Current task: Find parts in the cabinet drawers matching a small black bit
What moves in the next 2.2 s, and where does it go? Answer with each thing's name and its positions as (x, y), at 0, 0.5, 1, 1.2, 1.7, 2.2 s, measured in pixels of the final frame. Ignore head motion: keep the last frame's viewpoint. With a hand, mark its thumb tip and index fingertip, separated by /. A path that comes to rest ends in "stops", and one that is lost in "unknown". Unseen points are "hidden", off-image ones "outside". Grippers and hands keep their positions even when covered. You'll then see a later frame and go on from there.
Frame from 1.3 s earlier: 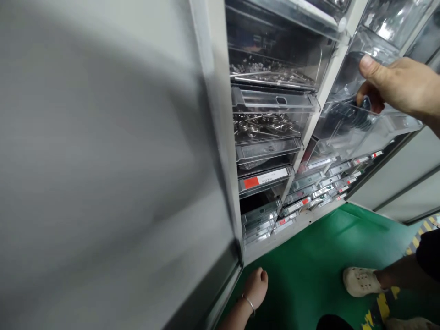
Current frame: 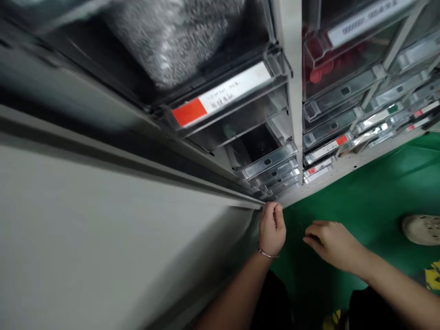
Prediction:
clear unlabelled plastic drawer: (333, 126) (333, 126) (336, 141) (356, 159) (336, 135) (328, 123)
left hand: (278, 206)/(282, 210) (270, 193)/(274, 195) (259, 150)/(264, 155) (261, 154)/(267, 160) (284, 227)/(292, 230) (280, 221)/(286, 230)
right hand: (308, 236)/(309, 244) (309, 228)/(305, 231) (339, 134)/(347, 140) (370, 162)/(367, 166) (333, 130)/(338, 149) (330, 144)/(337, 151)

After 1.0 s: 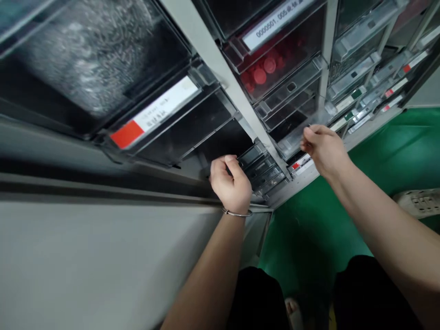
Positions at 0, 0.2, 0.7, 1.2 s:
clear unlabelled plastic drawer: (301, 136) (316, 151) (301, 129) (296, 118)
left hand: (226, 156)/(235, 159) (227, 160)/(237, 164) (261, 225)/(271, 227) (259, 220)/(268, 227)
right hand: (303, 128)/(310, 133) (326, 152)/(330, 156) (297, 125)/(307, 142) (303, 138)/(309, 143)

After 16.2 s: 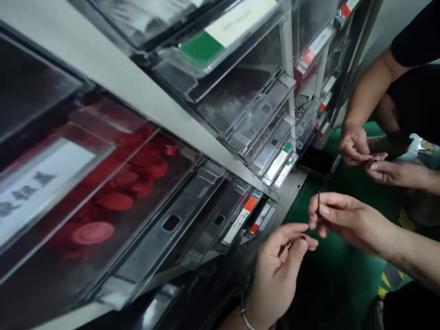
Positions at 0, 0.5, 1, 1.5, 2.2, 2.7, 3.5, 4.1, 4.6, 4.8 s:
small black bit: (304, 237) (300, 243) (305, 259) (306, 262) (308, 261) (306, 261) (305, 261) (306, 260) (306, 254) (308, 250)
thin dark metal driver shaft: (318, 207) (315, 230) (338, 254) (336, 255) (320, 261) (333, 261) (336, 261) (331, 246) (329, 246) (332, 243)
left hand: (306, 238)/(307, 230) (301, 245)/(309, 241) (304, 252)/(317, 257) (304, 256)/(316, 259) (303, 257)/(315, 263) (296, 250)/(305, 285) (295, 242)/(303, 303) (293, 242)/(314, 300) (294, 244)/(317, 278) (299, 243)/(316, 272)
right hand: (313, 203)/(306, 208) (320, 231)/(305, 239) (326, 266)/(314, 261) (327, 267)/(318, 262) (332, 273)/(319, 267) (325, 273)/(324, 272) (319, 263)/(327, 274) (311, 248)/(328, 277) (315, 253)/(319, 267) (315, 258)/(321, 268)

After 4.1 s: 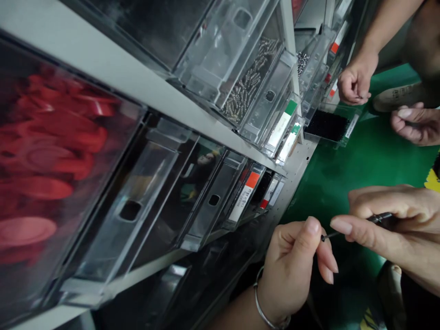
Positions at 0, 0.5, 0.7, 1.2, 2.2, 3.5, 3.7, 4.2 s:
small black bit: (323, 237) (322, 231) (325, 226) hidden hidden hidden (307, 193) (307, 190)
left hand: (306, 219)/(334, 281) (307, 220)/(337, 258) (313, 219)/(335, 250) (304, 195)/(309, 203) (307, 192)/(298, 189) (309, 198)/(304, 201) (308, 196)/(302, 199) (307, 195)/(306, 199)
right hand: (332, 229)/(356, 262) (337, 233)/(343, 250) (337, 241)/(346, 251) (338, 134)/(335, 132) (316, 190)/(306, 192) (311, 194)/(326, 199) (314, 169)/(325, 183) (405, 135)/(409, 119)

